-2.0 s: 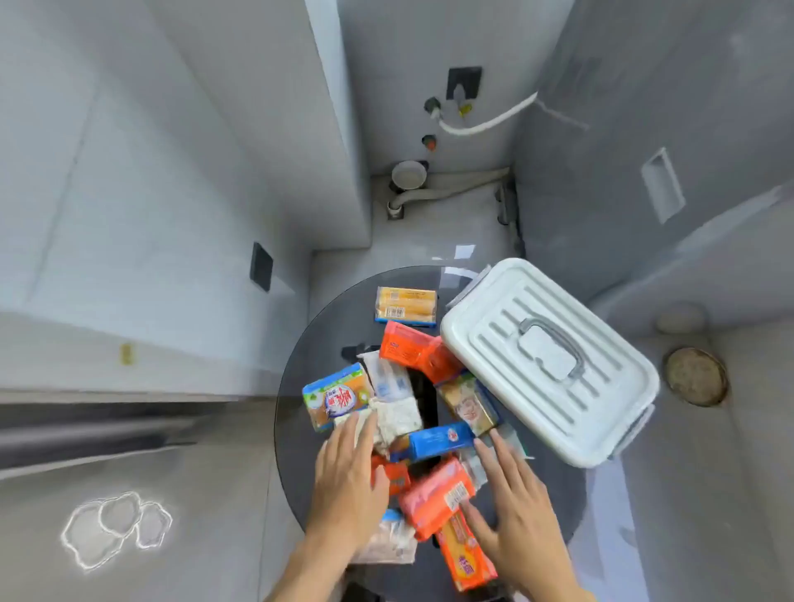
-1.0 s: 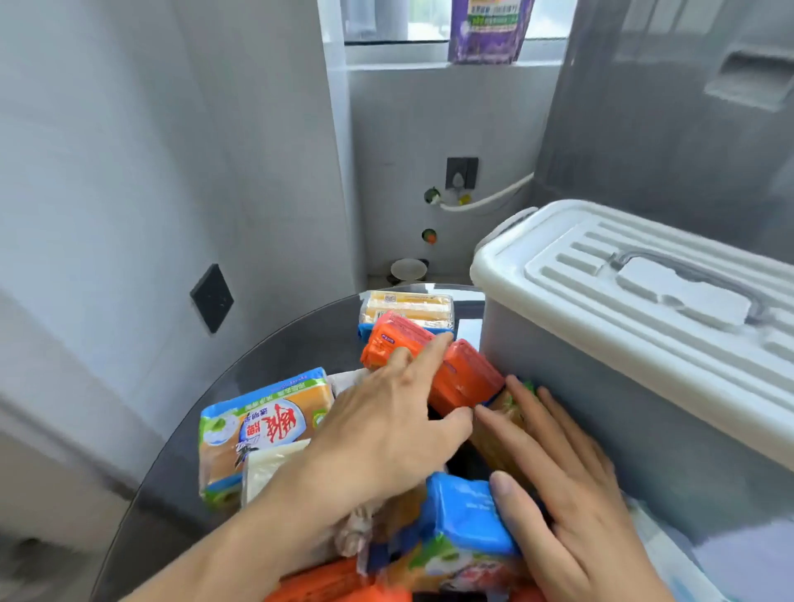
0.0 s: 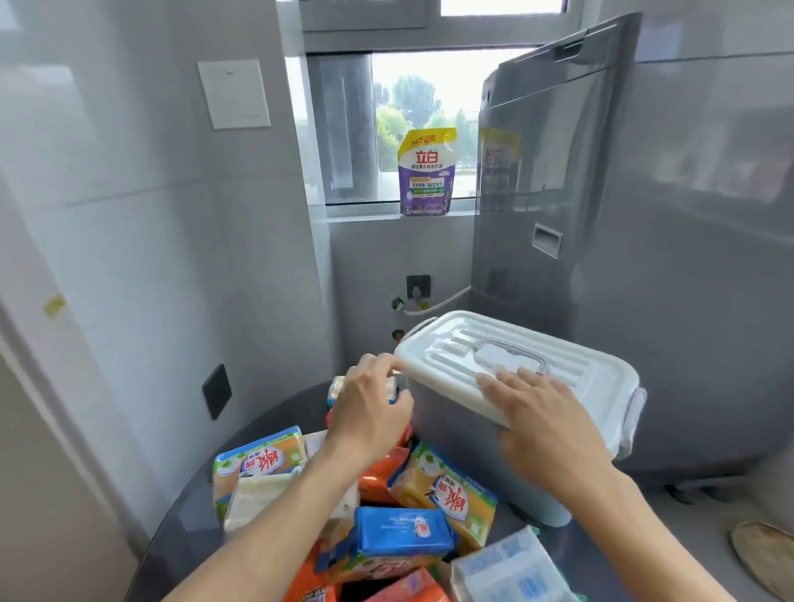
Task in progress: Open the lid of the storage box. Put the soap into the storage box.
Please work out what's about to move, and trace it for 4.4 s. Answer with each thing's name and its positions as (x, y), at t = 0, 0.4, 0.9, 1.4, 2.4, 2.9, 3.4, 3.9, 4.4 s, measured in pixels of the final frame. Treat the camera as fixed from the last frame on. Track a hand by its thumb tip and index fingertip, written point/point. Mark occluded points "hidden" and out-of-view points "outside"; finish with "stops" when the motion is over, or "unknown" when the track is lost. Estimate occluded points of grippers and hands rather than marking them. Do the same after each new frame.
white box lid: (515, 366) (515, 366) (515, 366) (467, 381) (477, 377) (482, 347) (552, 312) (604, 312) (544, 445)
light blue storage box: (478, 441) (478, 441) (478, 441) (478, 441) (478, 441) (478, 441) (474, 400) (436, 330) (400, 309)
left hand: (403, 387)/(405, 368) (413, 340)/(405, 360) (504, 366)/(506, 369) (476, 398)/(492, 383) (462, 419)/(462, 397) (440, 412)/(431, 347) (441, 472)/(452, 457) (401, 423)/(431, 409) (373, 405)/(401, 392)
right hand: (503, 422)/(475, 372) (522, 440)/(482, 387) (510, 440)/(489, 406) (594, 416)/(599, 399) (483, 445)/(493, 430) (500, 392)/(515, 381) (587, 380)/(600, 376) (625, 385)/(639, 387) (534, 481)/(547, 477)

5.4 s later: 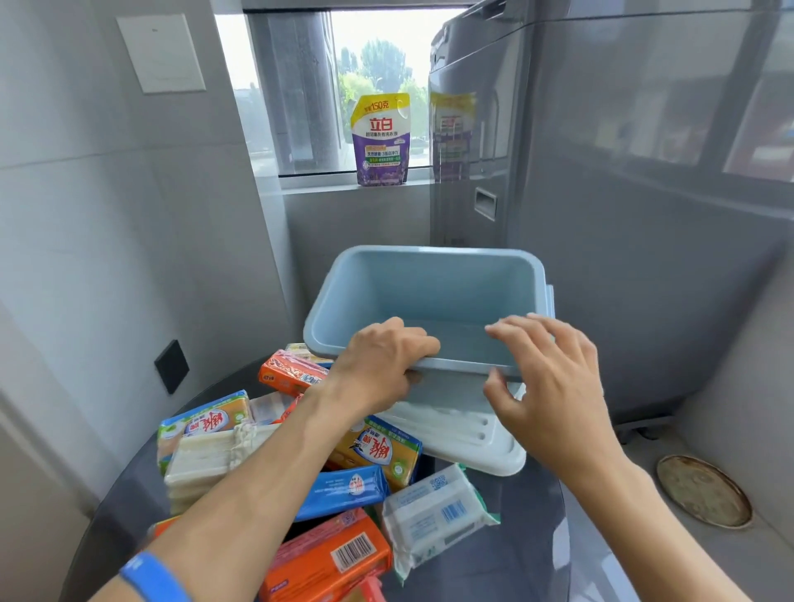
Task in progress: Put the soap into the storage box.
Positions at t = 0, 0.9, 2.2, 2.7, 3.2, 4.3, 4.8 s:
light blue storage box: (432, 317) (421, 344) stops
blue-edged yellow soap bar: (341, 492) (341, 492) (319, 380) (331, 331) (396, 318) hidden (372, 359)
white and green soap pack: (434, 518) (434, 518) (425, 405) (435, 327) (477, 310) (451, 357) (403, 343)
left hand: (417, 369)/(419, 362) (360, 371)/(360, 335) (281, 350)/(333, 345) (291, 281)/(353, 290) (416, 316)/(409, 313) (374, 339)/(384, 316) (349, 357)/(357, 355)
right hand: (494, 372)/(493, 339) (468, 386)/(479, 357) (431, 370)/(386, 380) (447, 292)/(414, 302) (484, 274)/(464, 288) (441, 341)/(463, 355) (397, 344)/(410, 352)

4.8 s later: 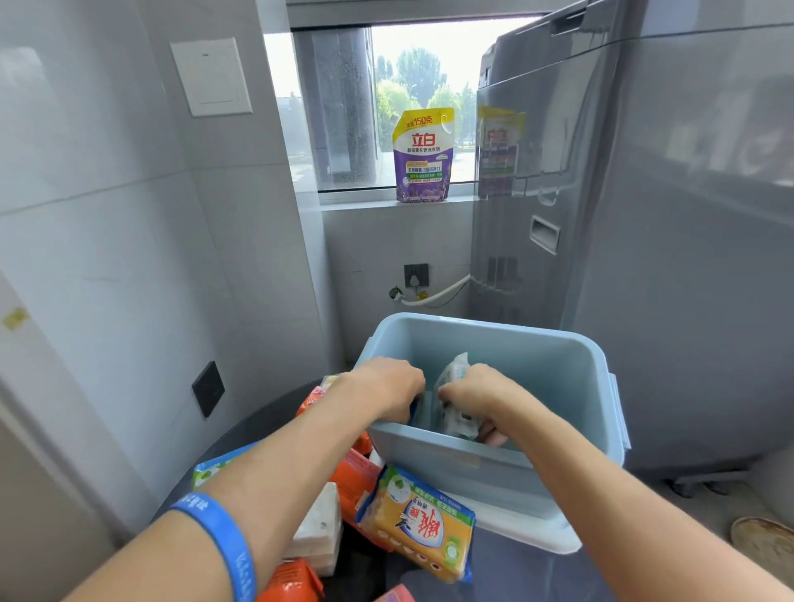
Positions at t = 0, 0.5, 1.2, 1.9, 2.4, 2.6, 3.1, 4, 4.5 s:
blue-edged yellow soap bar: (418, 410) (409, 403) (394, 393) stops
white and green soap pack: (455, 397) (425, 399) (418, 400) stops
yellow soap bar with blue-green wrapper: (419, 523) (419, 523) (401, 511) (426, 506) (481, 464) (517, 358) (489, 386) (459, 410) (452, 414)
orange soap bar: (396, 596) (396, 596) (396, 596) (343, 527) (378, 359) (429, 343) (444, 392) (444, 406) (434, 404)
left hand: (393, 408)/(402, 404) (395, 402)/(407, 404) (341, 543)/(347, 525) (322, 543)/(347, 521) (390, 344)/(399, 341) (443, 323)/(441, 324) (455, 395)/(435, 382) (426, 409)/(431, 409) (351, 386)/(365, 372)
right hand: (447, 397)/(462, 407) (432, 419)/(436, 419) (385, 540)/(385, 494) (420, 507)/(424, 479) (484, 464)/(453, 424) (519, 348)/(500, 341) (477, 377)/(490, 386) (460, 431)/(465, 415) (461, 363)/(462, 338)

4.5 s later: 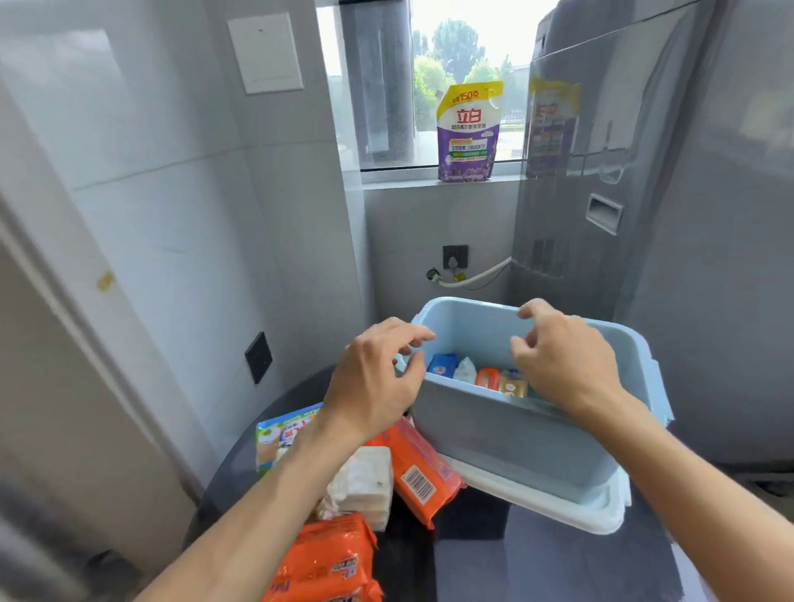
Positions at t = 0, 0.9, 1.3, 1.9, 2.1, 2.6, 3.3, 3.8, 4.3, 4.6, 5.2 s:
orange soap bar with barcode: (418, 472) (414, 466) (468, 487) (510, 451) (556, 437) (613, 314) (575, 392) (572, 400) (569, 408) stops
orange and yellow soap bar: outside outside outside (455, 583) (430, 532) (509, 320) (536, 374) (550, 401) (540, 404) stops
left hand: (411, 355)/(425, 342) (371, 490)/(367, 474) outside outside/(431, 533) (442, 523)/(419, 511) (535, 306)/(531, 328) (539, 399)/(526, 392) (522, 408)/(540, 411) (524, 349)/(512, 360) (495, 403)/(445, 425) (292, 404)/(293, 375)
right hand: (518, 339)/(519, 315) (409, 504)/(435, 467) (479, 480)/(488, 480) (548, 507)/(487, 444) (602, 486)/(516, 441) (608, 302)/(601, 315) (553, 383)/(567, 383) (569, 402)/(569, 412) (578, 364)/(556, 364) (565, 359)/(546, 362) (340, 371)/(328, 358)

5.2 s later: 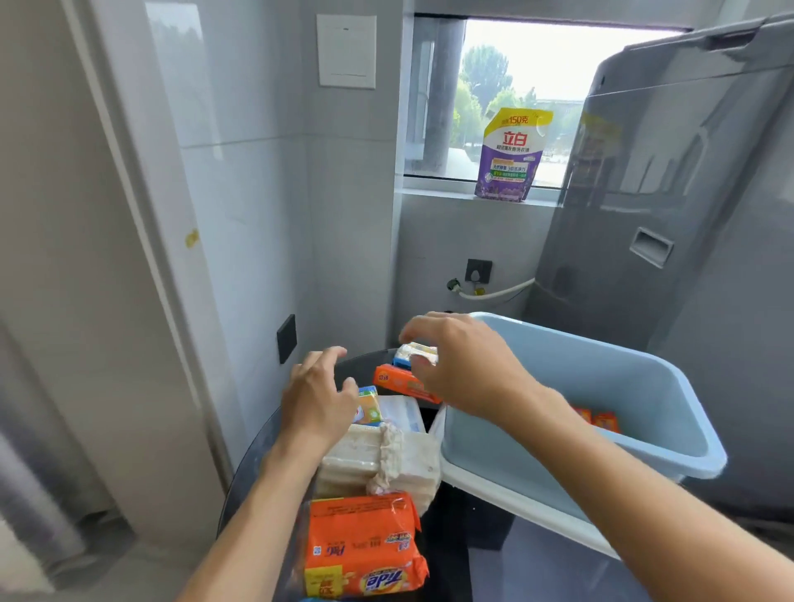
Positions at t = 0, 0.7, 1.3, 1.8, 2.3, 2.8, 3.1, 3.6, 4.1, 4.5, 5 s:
light blue storage box: (577, 416) (577, 416) (577, 416) (577, 416) (577, 416) (577, 416) (577, 416) (577, 416) (585, 441) (595, 435) (598, 446)
slim orange soap bar: (404, 382) (388, 375) (377, 361) (430, 297) (661, 393) hidden hidden hidden hidden hidden hidden
left hand: (345, 383)/(346, 357) (342, 398)/(348, 388) (346, 393)/(349, 387) (405, 367)/(413, 347) (525, 412)/(520, 410) (526, 413)/(519, 411) (525, 423)/(526, 414) (532, 431)/(527, 419) (509, 391)/(494, 411) (493, 371)/(467, 336) (484, 384)/(476, 356)
right hand: (411, 354)/(396, 342) (396, 383)/(406, 370) (387, 372)/(390, 362) (441, 309)/(469, 319) (648, 377)/(677, 371) (625, 413)/(635, 410) (643, 427)/(651, 435) (643, 422)/(652, 440) (598, 446)/(647, 501) (545, 464)/(531, 417) (512, 459)/(506, 404)

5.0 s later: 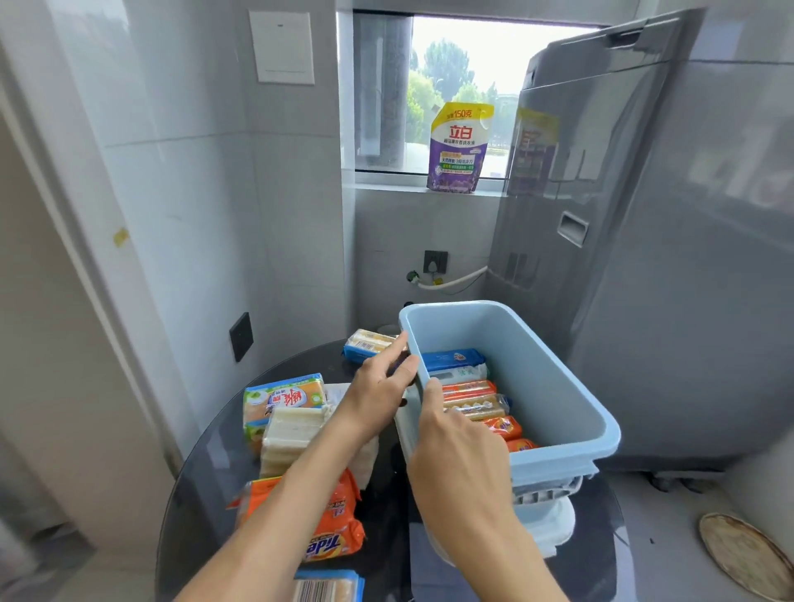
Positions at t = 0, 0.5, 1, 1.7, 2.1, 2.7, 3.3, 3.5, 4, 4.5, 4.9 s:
light blue storage box: (506, 403) (488, 418) stops
orange Tide soap pack: (310, 519) (296, 528) (283, 524) (467, 314) (456, 344) (449, 345) stops
plastic-wrapped white soap bundle: (304, 443) (304, 443) (304, 443) (304, 443) (304, 443) (304, 443) (322, 461) (322, 459) (340, 382) (451, 321) (472, 366)
left hand: (413, 359)/(409, 335) (322, 464)/(328, 402) (293, 394)/(301, 377) (438, 356)/(431, 335) (440, 374)/(433, 336) (442, 368)/(424, 323) (335, 480)/(340, 415) (336, 479)/(334, 431) (360, 363)/(362, 338) (387, 329)/(396, 319) (453, 394)/(434, 354)
right hand: (430, 421)/(428, 373) (326, 541)/(325, 479) (292, 559)/(319, 483) (468, 276)/(487, 294) (452, 315)/(469, 317) (462, 340)/(455, 339) (399, 387)/(389, 377) (401, 387)/(391, 379) (377, 344)/(375, 311) (476, 277)/(469, 292) (490, 324)/(505, 335)

